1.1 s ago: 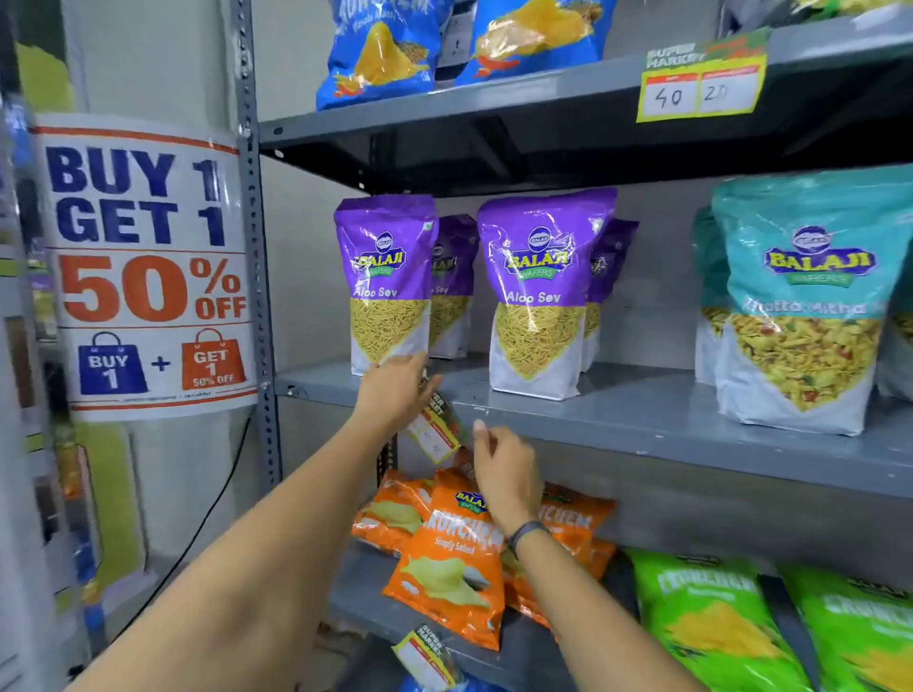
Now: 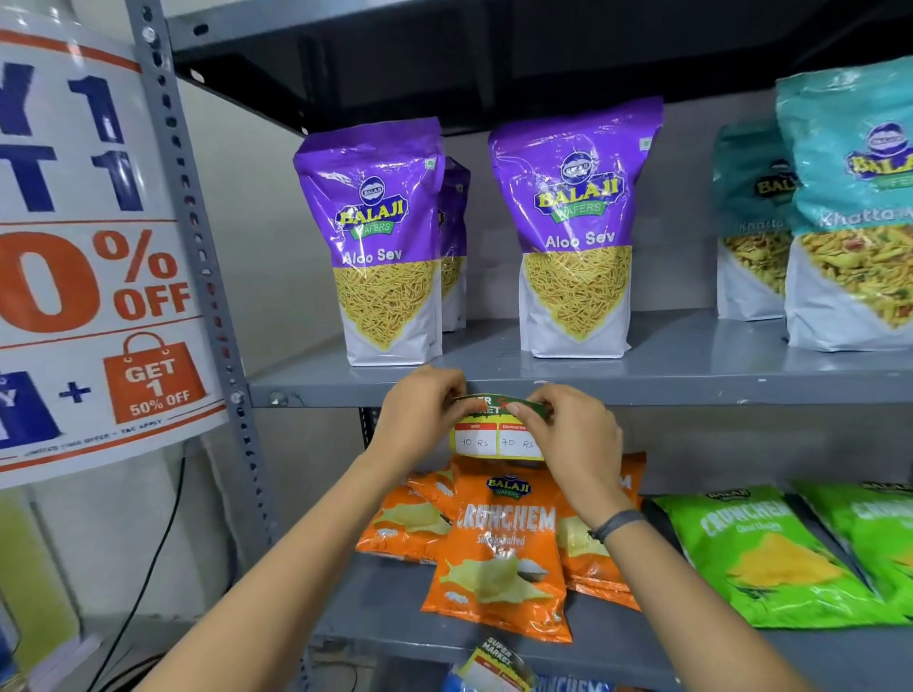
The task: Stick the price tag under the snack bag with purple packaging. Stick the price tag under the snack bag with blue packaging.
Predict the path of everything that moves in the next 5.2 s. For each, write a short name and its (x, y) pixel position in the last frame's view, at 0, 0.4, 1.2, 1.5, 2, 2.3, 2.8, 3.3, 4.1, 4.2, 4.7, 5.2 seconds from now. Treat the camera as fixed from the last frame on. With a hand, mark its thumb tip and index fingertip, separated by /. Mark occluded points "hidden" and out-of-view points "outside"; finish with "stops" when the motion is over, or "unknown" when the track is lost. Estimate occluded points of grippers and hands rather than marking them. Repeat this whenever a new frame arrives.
left hand: (483, 398)/(457, 403) (492, 378)/(460, 386) (775, 420)/(766, 433) outside outside outside outside outside outside outside outside outside
right hand: (509, 397)/(529, 404) (517, 379)/(536, 386) (855, 369)/(868, 383) outside outside outside outside outside outside outside outside outside

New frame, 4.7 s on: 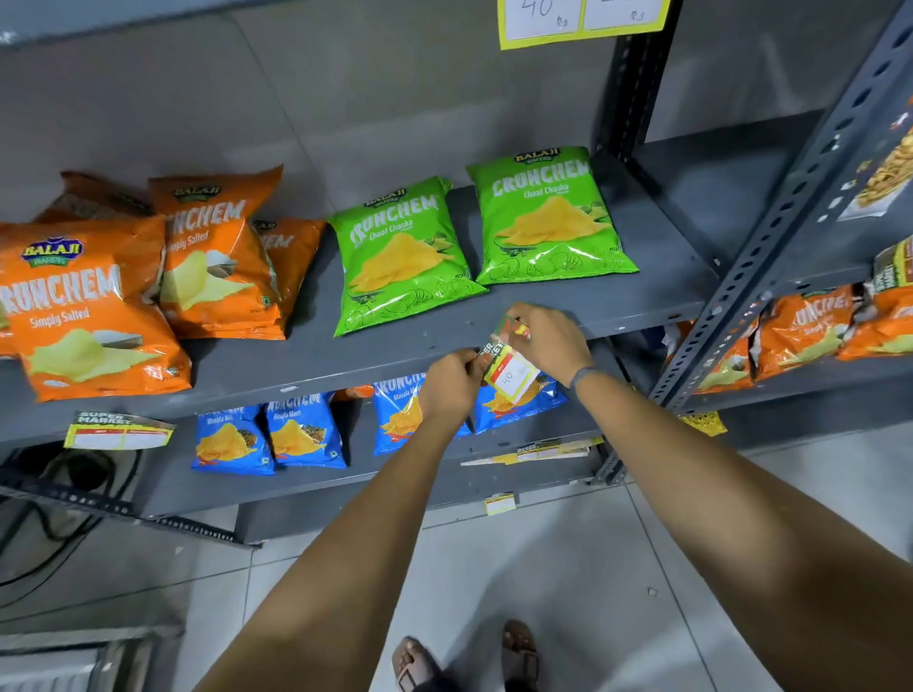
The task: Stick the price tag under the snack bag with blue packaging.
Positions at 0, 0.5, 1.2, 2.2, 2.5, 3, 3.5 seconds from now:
yellow and white price tag: (118, 431) (118, 431) (118, 431) (138, 428) (157, 431) (165, 443) (178, 437)
left hand: (484, 355)/(483, 376) (472, 360)/(461, 366) (483, 349)/(453, 360) (64, 406)/(43, 406) (111, 407)/(120, 405) (112, 426)/(108, 426) (124, 435)/(114, 445)
right hand: (502, 337)/(509, 327) (530, 355)/(526, 356) (516, 352)/(523, 352) (146, 435)/(160, 445) (144, 426)/(154, 439) (154, 425)/(160, 439) (173, 425)/(188, 425)

